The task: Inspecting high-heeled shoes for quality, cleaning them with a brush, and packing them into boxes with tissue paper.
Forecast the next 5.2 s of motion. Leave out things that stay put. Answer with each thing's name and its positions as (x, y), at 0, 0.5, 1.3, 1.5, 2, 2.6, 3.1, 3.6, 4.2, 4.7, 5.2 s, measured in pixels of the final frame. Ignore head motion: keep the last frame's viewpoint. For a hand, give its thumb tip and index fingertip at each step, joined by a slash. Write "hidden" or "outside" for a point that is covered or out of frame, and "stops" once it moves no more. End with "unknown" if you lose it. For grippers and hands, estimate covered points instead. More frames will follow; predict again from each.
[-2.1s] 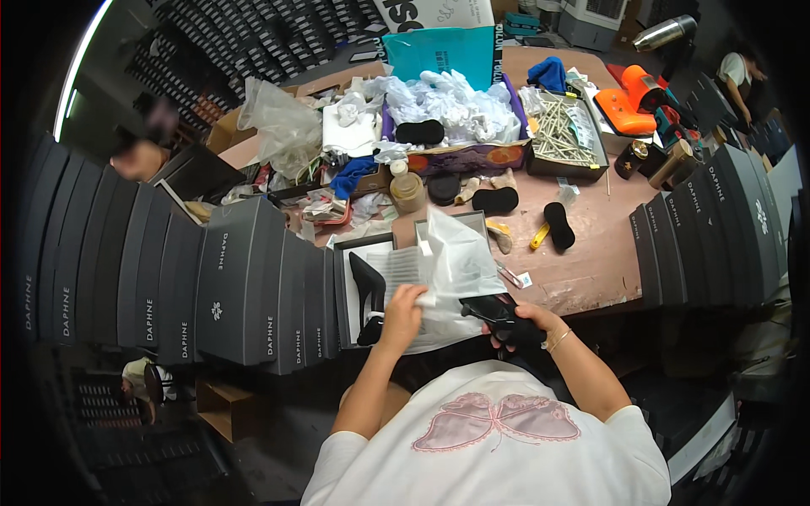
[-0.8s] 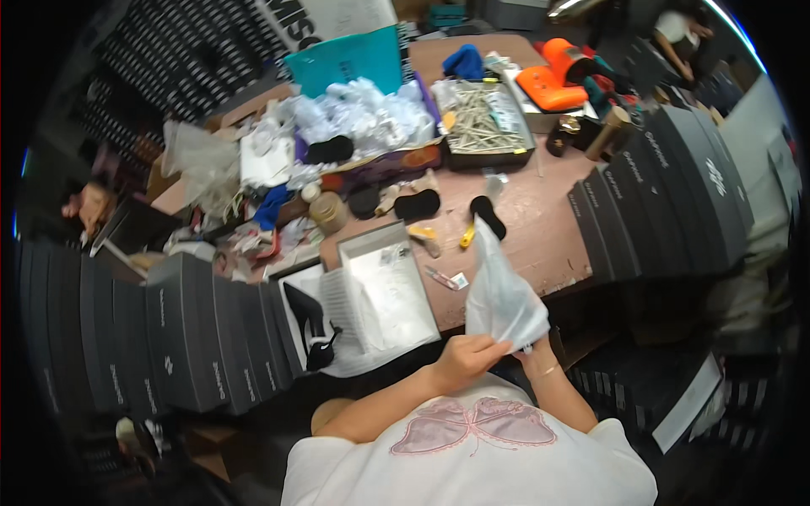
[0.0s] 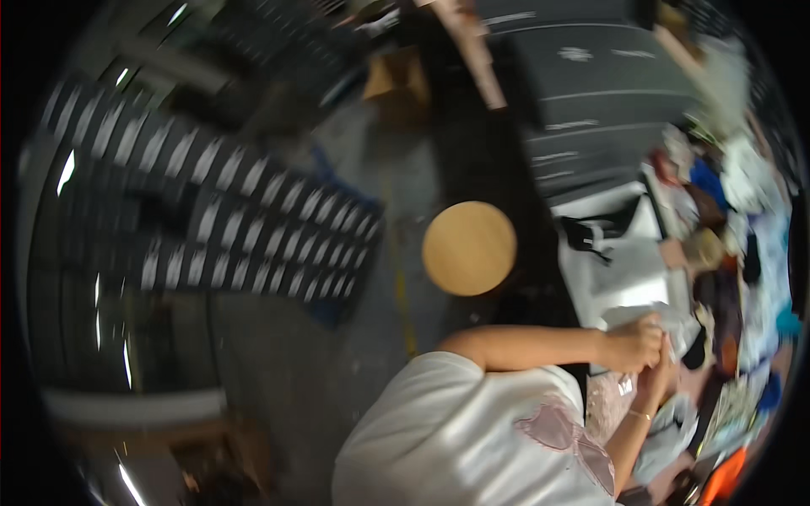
black high-heeled shoe: (587, 235) (587, 235) (620, 234) (630, 246) (658, 334) (642, 332) (648, 338) (650, 341) hidden hidden hidden
white translucent shoe bag: (652, 329) (613, 337) (523, 219) (559, 215) (670, 214) (662, 243) (693, 292) (683, 324) (677, 363) (631, 445) (672, 426)
striped white tissue paper: (626, 278) (626, 278) (626, 278) (626, 278) (626, 278) (626, 278) (626, 278) (626, 278) (626, 278) (626, 278) (641, 293)
left hand: (642, 362)/(639, 359) (614, 318)/(639, 304) (523, 209)/(546, 196) (573, 196)/(595, 188) (673, 206)/(678, 198) (654, 280)/(665, 275) (648, 333)/(665, 335) (593, 374)/(620, 372) (615, 341)/(639, 318) (613, 307)/(639, 307) (675, 382)/(677, 377)
right hand: (665, 337)/(653, 326) (630, 336)/(633, 313) (594, 276)/(610, 249) (613, 273)/(635, 268) (678, 411)/(670, 380) (652, 378)/(654, 351) (646, 354)/(649, 337) (631, 345)/(649, 338) (653, 374)/(660, 368) (613, 450)/(620, 441) (637, 451)/(658, 403)

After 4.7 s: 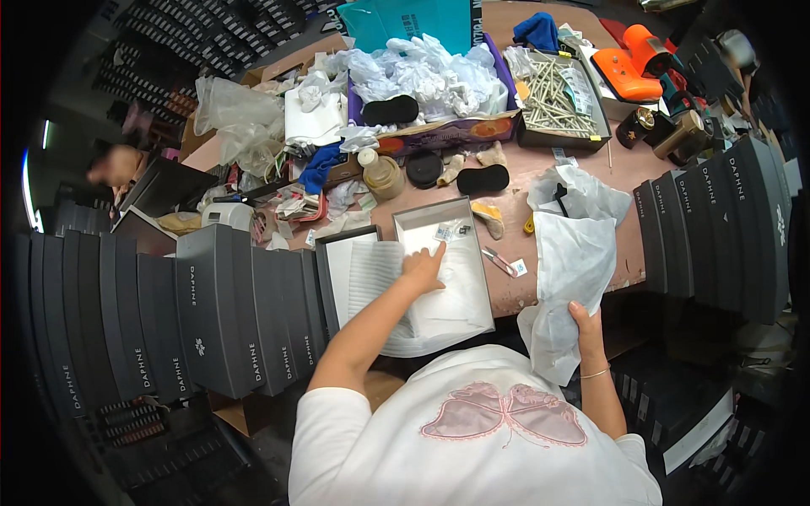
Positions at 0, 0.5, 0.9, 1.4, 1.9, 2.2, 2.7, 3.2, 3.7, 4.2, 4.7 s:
black high-heeled shoe: (566, 197) (566, 197) (566, 197) (566, 197) (566, 197) (566, 197) (566, 197) (564, 204) (567, 226) (585, 227) hidden
white translucent shoe bag: (583, 195) (583, 195) (583, 195) (583, 195) (583, 195) (583, 195) (583, 195) (578, 208) (586, 219) (597, 219) (471, 297)
white translucent shoe bag: (570, 285) (536, 280) (432, 279) (425, 276) (422, 269) (421, 263) (456, 278) hidden hidden hidden hidden
striped white tissue paper: (386, 293) (410, 283) (475, 252) (455, 256) (433, 264) (443, 263) (475, 252) (476, 261) (456, 249) stops
left hand: (438, 280)/(441, 249) (513, 216)/(512, 206) (468, 370)/(470, 355) (358, 317)/(358, 312) (370, 304)/(372, 309) (394, 314)/(400, 314) (446, 289)/(443, 265) (444, 282)/(446, 270) (546, 254)/(550, 248) (529, 198)/(550, 218) (420, 293)/(417, 244)
right hand: (572, 305)/(570, 281) (553, 326)/(516, 274) (447, 297)/(442, 277) (442, 297)/(435, 282) (437, 300)/(438, 276) (432, 299)/(435, 271) (515, 256)/(516, 245) (570, 196)/(577, 186) (596, 244)/(593, 233) (624, 245)/(614, 231) (514, 330)/(508, 287)

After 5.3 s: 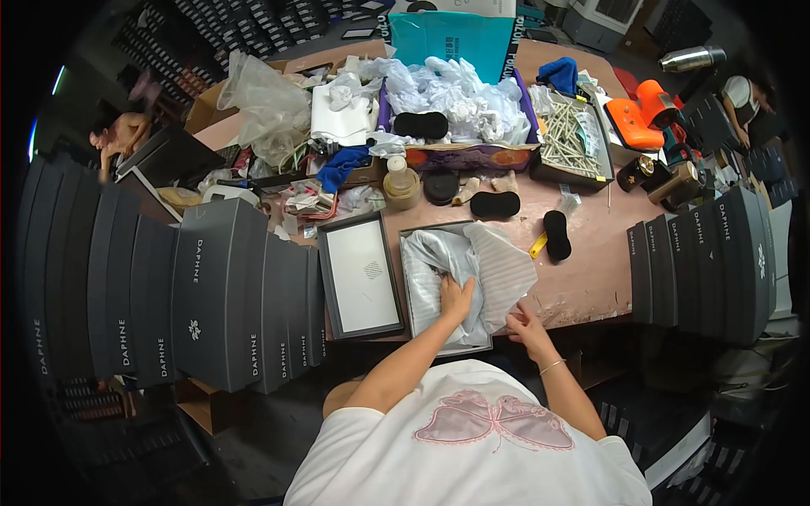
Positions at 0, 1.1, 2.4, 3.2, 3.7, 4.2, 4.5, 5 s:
grey shoebox base: (445, 288) (427, 281) (596, 283) stops
grey DAPHNE shoebox lid: (361, 276) (469, 292) (621, 276) stops
grey shoebox base: hidden hidden (246, 317) (456, 310) (453, 279) stops
grey DAPHNE shoebox lid with green sticker inside: (202, 296) (202, 296) (214, 295) (446, 279) (365, 301) stops
white pointed high-heeled shoe: hidden hidden hidden hidden (444, 285) (390, 305) (401, 313) (419, 298)
crumpled paper toe stuffing: hidden hidden hidden hidden (455, 281) (463, 290) (456, 288) (422, 300)
left hand: (472, 282)/(454, 268) (439, 329)/(419, 306) (182, 311)/(170, 322) (409, 293)/(398, 290) (438, 291)/(434, 276) (391, 300)/(404, 299) (396, 318)/(413, 312) (410, 308)/(411, 299)
right hand: (507, 313)/(506, 308) (500, 293)/(505, 272) (334, 321)/(323, 271) (481, 281)/(478, 286) (474, 340)/(466, 325) (461, 299)/(461, 278) (461, 302)/(463, 284) (431, 326)/(425, 307)

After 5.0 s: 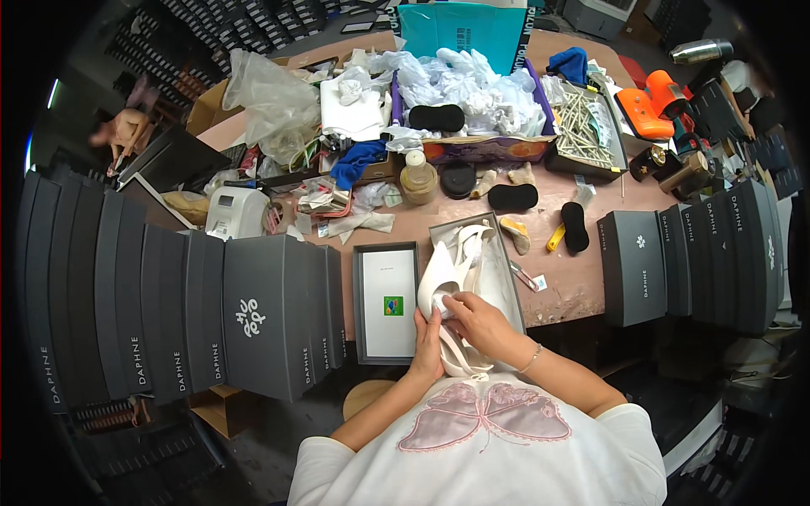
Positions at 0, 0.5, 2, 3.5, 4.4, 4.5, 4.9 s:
white pointed high-heeled shoe: (443, 297) (433, 297) (364, 284) (377, 269) (455, 309) (462, 310) (470, 305)
white pointed high-heeled shoe: (476, 259) (476, 259) (426, 290) (465, 275) (507, 306) (513, 307) (518, 305)
crumpled paper toe stuffing: (444, 299) (434, 282) hidden (380, 260) hidden hidden hidden
left hand: (434, 308)/(433, 298) (435, 309)/(426, 299) (415, 293)/(441, 282) (380, 292)/(370, 260) (410, 320)/(463, 339) (415, 323)/(469, 340) (424, 324)/(473, 337)
right hand: (455, 325)/(449, 307) (443, 291)/(447, 267) (470, 339)/(465, 322) (454, 327)/(465, 303) (517, 351)/(494, 325) (520, 354)/(496, 324) (526, 350)/(497, 317)

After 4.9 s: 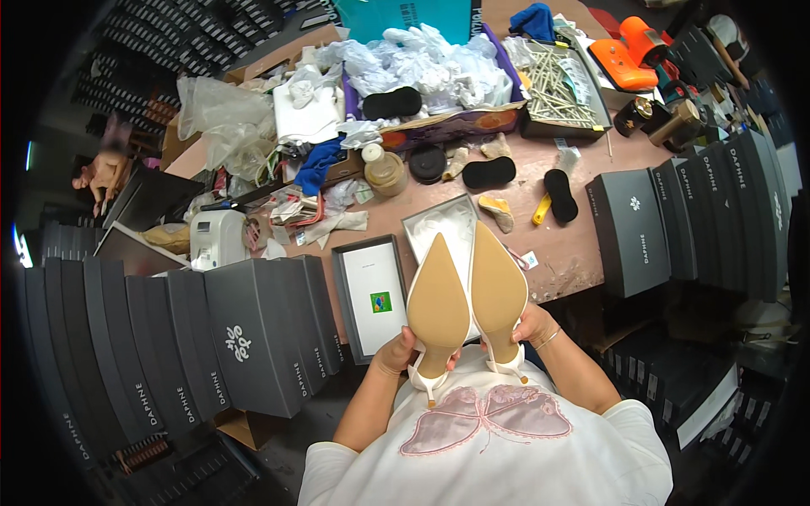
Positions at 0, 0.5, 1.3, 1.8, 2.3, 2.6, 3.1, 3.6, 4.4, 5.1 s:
white pointed high-heeled shoe: (438, 310) (420, 314) (438, 330) (430, 320) (412, 341) (386, 339) (365, 334) (360, 336) (407, 338) (428, 336)
white pointed high-heeled shoe: (499, 296) (486, 292) (440, 266) stops
yellowish rubber cleaning pad: (497, 211) (497, 211) (491, 207) (491, 246) (416, 275) (435, 219) (387, 155) (450, 133) (430, 299) (436, 287)
left hand: (397, 331)/(456, 334) (386, 333)/(446, 334) (418, 296)/(448, 286) (407, 288)/(441, 274) (395, 304)/(427, 284) (373, 308)/(406, 281) (352, 311)/(388, 284) (351, 315)/(390, 286) (396, 312)/(419, 281) (399, 304)/(431, 289)
right hand: (514, 341)/(480, 309) (502, 337)/(468, 309) (495, 222)/(500, 204) (494, 249)/(481, 230) (419, 285)/(425, 278) (430, 208)/(426, 208) (393, 167)/(373, 149) (441, 131)/(450, 119) (436, 319)/(435, 311) (441, 364)/(449, 357)

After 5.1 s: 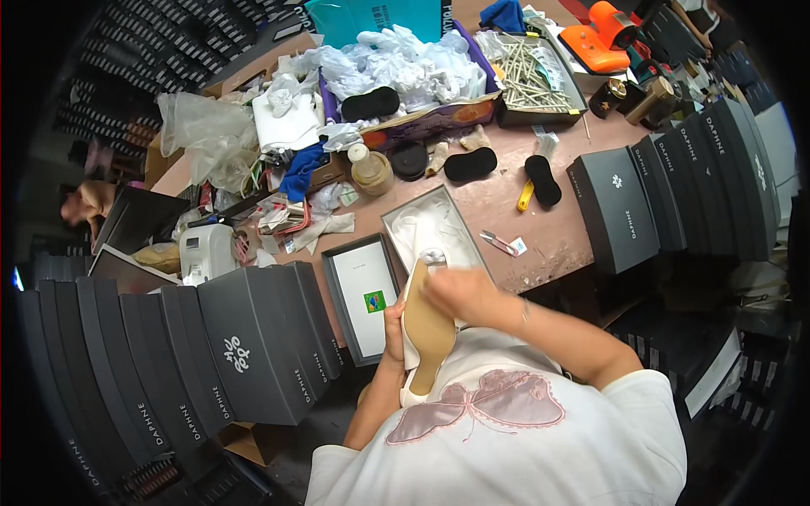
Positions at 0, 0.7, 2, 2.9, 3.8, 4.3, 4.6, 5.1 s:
white pointed high-heeled shoe: (428, 326) (424, 326) (420, 331) (417, 330) (403, 316) (360, 307) (358, 306) (371, 300)
yellowish rubber cleaning pad: (432, 278) (465, 241) (418, 294) (455, 245) (411, 340) (473, 306) (495, 294) (483, 305)
left hand: (396, 299)/(426, 282) (391, 305)/(418, 265) (388, 310)/(420, 285) (380, 300)/(412, 272) (367, 282)/(397, 263) (315, 273)/(333, 265) (415, 267)/(417, 269) (392, 299)/(387, 296)
right hand: (444, 354)/(451, 346) (457, 246)/(458, 252) (430, 312)/(425, 305) (448, 246)/(452, 245) (433, 349)/(419, 345) (477, 315)/(473, 309) (495, 304)/(493, 298) (486, 313)/(481, 307)

